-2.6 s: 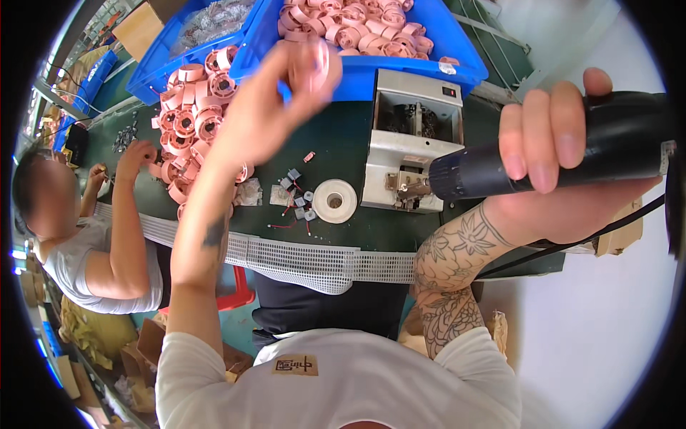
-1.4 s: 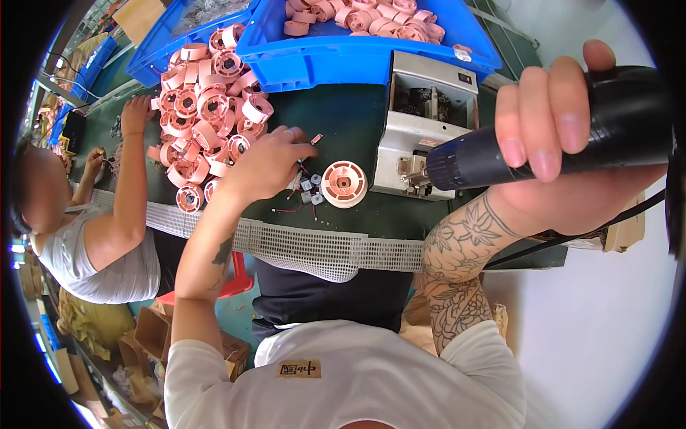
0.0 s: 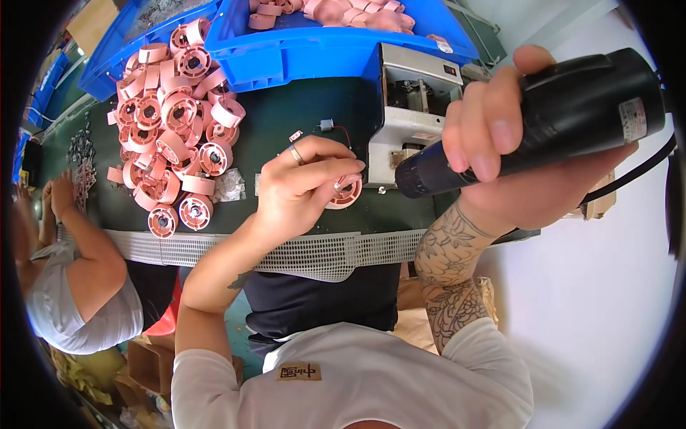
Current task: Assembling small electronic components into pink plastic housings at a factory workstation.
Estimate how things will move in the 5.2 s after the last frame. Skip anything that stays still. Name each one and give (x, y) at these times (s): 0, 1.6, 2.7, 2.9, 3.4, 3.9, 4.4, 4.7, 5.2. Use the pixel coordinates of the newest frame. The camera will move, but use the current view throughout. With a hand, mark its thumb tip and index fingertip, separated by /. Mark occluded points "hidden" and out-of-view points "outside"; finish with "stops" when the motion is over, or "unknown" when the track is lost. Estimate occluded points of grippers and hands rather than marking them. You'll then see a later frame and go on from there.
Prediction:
black electric screwdriver: (536, 123) (445, 128) (493, 146) (488, 138) (473, 140) (481, 139) (490, 139) stops
pink plastic housing: (341, 189) (333, 183) (267, 111) hidden hidden hidden hidden hidden hidden
pink plastic housing: hidden hidden hidden hidden hidden (291, 9) (331, 185) (326, 183) (326, 183)
small motor with red wire: (327, 125) (327, 125) (327, 125) (327, 125) (327, 125) (327, 125) (327, 125) (327, 125) (297, 106)
left hand: (339, 176)/(357, 166) (334, 178)/(338, 160) (231, 90)/(232, 92) (127, 45)/(122, 49) (259, 18)/(259, 12) (299, 27)/(293, 12) (333, 205)/(341, 158) (327, 138)/(326, 99) (314, 114)/(318, 104)
right hand: (642, 155)/(506, 22) (552, 151)/(370, 106) (537, 131)/(463, 145) (530, 126)/(451, 147) (522, 128)/(437, 145) (529, 128)/(448, 147) (533, 127)/(454, 145) stops

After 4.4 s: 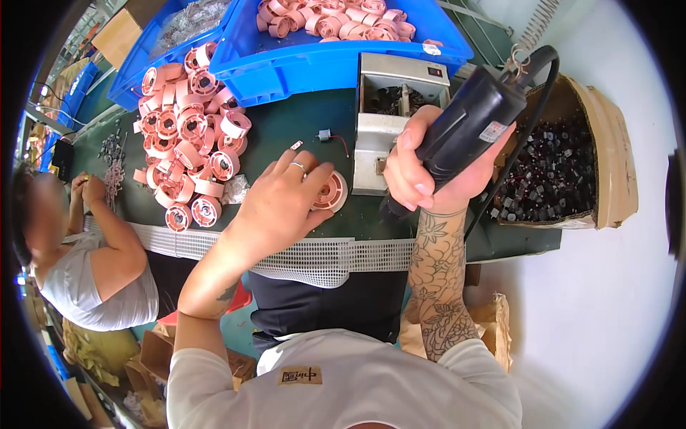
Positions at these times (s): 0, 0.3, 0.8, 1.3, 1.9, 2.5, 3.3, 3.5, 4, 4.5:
black electric screwdriver: (461, 136) (460, 136) (465, 136) (475, 137) (485, 143) (447, 150) (386, 132) (381, 136) (376, 133) (445, 141)
pink plastic housing: (326, 191) (323, 189) (323, 189) (328, 191) (329, 191) (332, 191) (335, 192) (334, 192) (334, 189) (282, 134)
small motor with red wire: (325, 135) (325, 135) (299, 117) (324, 188) hidden hidden hidden hidden hidden hidden
left hand: (323, 209)/(329, 164) (322, 146)/(321, 110) (312, 124)/(317, 115) (321, 190)/(326, 178) (324, 187)/(332, 171) (329, 185)/(338, 173) (332, 187)/(340, 179) (332, 190)/(341, 179) (331, 188)/(341, 176) (257, 120)/(263, 117)
right hand: (521, 122)/(410, 144) (522, 123)/(408, 143) (525, 125)/(410, 143) (545, 137)/(430, 136) (570, 194)/(452, 100) (577, 189)/(382, 83) (523, 164)/(315, 113) (526, 154)/(310, 113) (521, 161)/(307, 130) (517, 122)/(406, 130)

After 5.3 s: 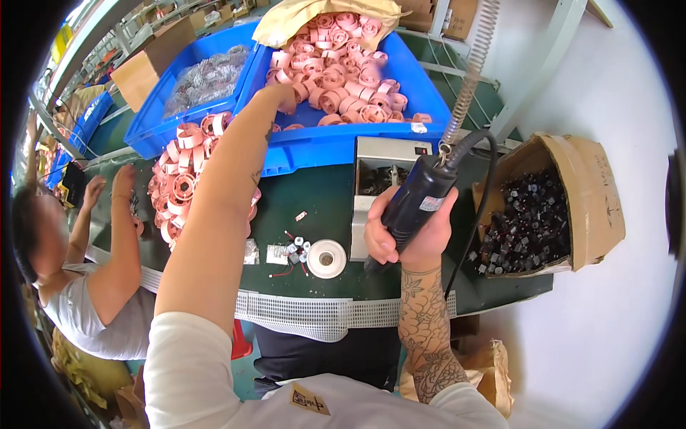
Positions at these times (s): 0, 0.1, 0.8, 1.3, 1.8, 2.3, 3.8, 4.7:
black electric screwdriver: (414, 206) (416, 206) (420, 204) (421, 201) (421, 203) (425, 202) (469, 226) (460, 230)
bunch of small wired motors: hidden hidden hidden (296, 247) (294, 246) (323, 223) hidden hidden
left hand: (291, 115)/(284, 104) (293, 111)/(283, 96) (339, 270)/(324, 234) (293, 261)/(288, 246) (286, 248)/(283, 237) (317, 225)/(322, 209) (326, 253)/(330, 237) (333, 248)/(336, 239)
right hand: (467, 188)/(372, 215) (467, 187)/(375, 214) (478, 184)/(384, 206) (478, 183)/(382, 200) (478, 184)/(381, 200) (482, 184)/(383, 197) (539, 267)/(445, 186) (527, 270)/(436, 190)

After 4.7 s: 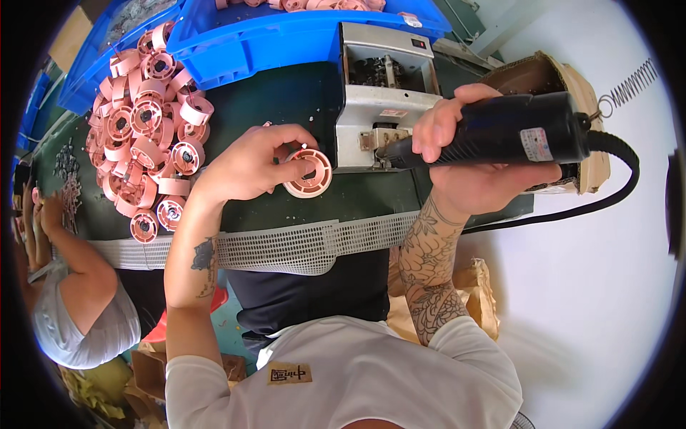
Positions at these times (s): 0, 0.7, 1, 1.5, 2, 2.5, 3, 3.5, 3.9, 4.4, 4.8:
black electric screwdriver: (493, 133) (491, 134) (482, 143) (425, 112) (415, 110) (410, 110) (403, 101) (445, 111) (438, 94) (424, 98) (432, 97)
pink plastic housing: (307, 173) (307, 172) (308, 172) (310, 172) (311, 172) (312, 171) (311, 170) (287, 143) hidden hidden hidden
left hand: (312, 163)/(311, 153) (309, 167)/(312, 153) (313, 167)/(317, 156) (316, 168)/(318, 156) (316, 168)/(319, 155) (317, 170)/(318, 156) (315, 168)/(316, 154) (269, 123)/(265, 117) (77, 86)/(75, 92) (344, 8)/outside outside
right hand: (563, 188)/(465, 82) (561, 192)/(462, 81) (577, 191)/(439, 103) (556, 143)/(357, 44) (553, 135)/(346, 45) (546, 133)/(348, 66) (539, 122)/(333, 59) (517, 93)/(415, 99) (496, 80)/(396, 93) (485, 81)/(379, 104) (490, 81)/(386, 103)

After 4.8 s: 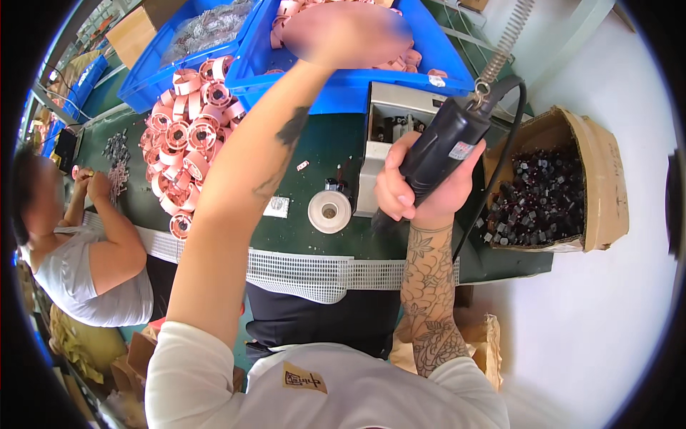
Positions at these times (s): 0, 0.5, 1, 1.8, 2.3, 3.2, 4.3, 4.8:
black electric screwdriver: (434, 157) (439, 155) (441, 153) (450, 155) (489, 184) (469, 183) (393, 162) (387, 156)
bunch of small wired motors: (336, 186) (336, 186) (336, 178) (325, 157) (329, 152) stops
left hand: (377, 40)/(369, 31) (319, 197)/(306, 195) (337, 185)/(342, 177) (322, 144)/(320, 141) (329, 199)/(327, 190) (335, 205)/(330, 192) unknown
right hand: (493, 141)/(391, 162) (499, 142)/(398, 155) (499, 141)/(397, 155) (509, 143)/(411, 149) (565, 230)/(462, 139) (546, 225)/(432, 154) (506, 197)/(330, 142) (503, 186)/(328, 136)

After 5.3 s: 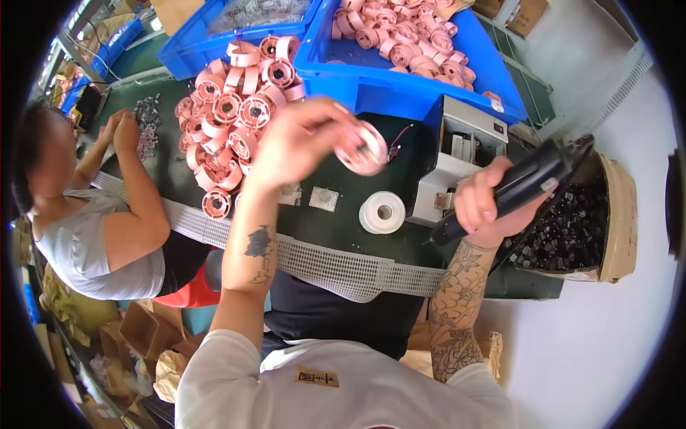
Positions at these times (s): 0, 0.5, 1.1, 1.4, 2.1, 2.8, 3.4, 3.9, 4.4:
black electric screwdriver: (509, 191) (510, 181) (495, 179) (498, 180) (506, 176) (513, 180) (548, 200) (540, 200) (532, 177)
pink plastic housing: hidden hidden hidden hidden (423, 218) (422, 219) (412, 215) (411, 215) (398, 212)
bunch of small wired motors: (392, 152) (392, 152) (392, 152) (392, 152) (392, 152) (380, 140) (397, 149) stops
left hand: (344, 128)/(348, 124) (246, 20)/(235, 11) (380, 54)/(385, 45) (395, 9)/outside (391, 234)/(397, 190) (371, 129)/(370, 128) (391, 197)/(386, 183) (385, 199)/(371, 194) (382, 197)/(381, 185)
right hand: (562, 186)/(496, 179) (551, 175)/(479, 176) (536, 171)/(461, 180) (542, 173)/(470, 179) (547, 167)/(477, 168) (551, 172)/(482, 173) (588, 240)/(514, 162) (575, 231)/(500, 168) (582, 215)/(479, 134)

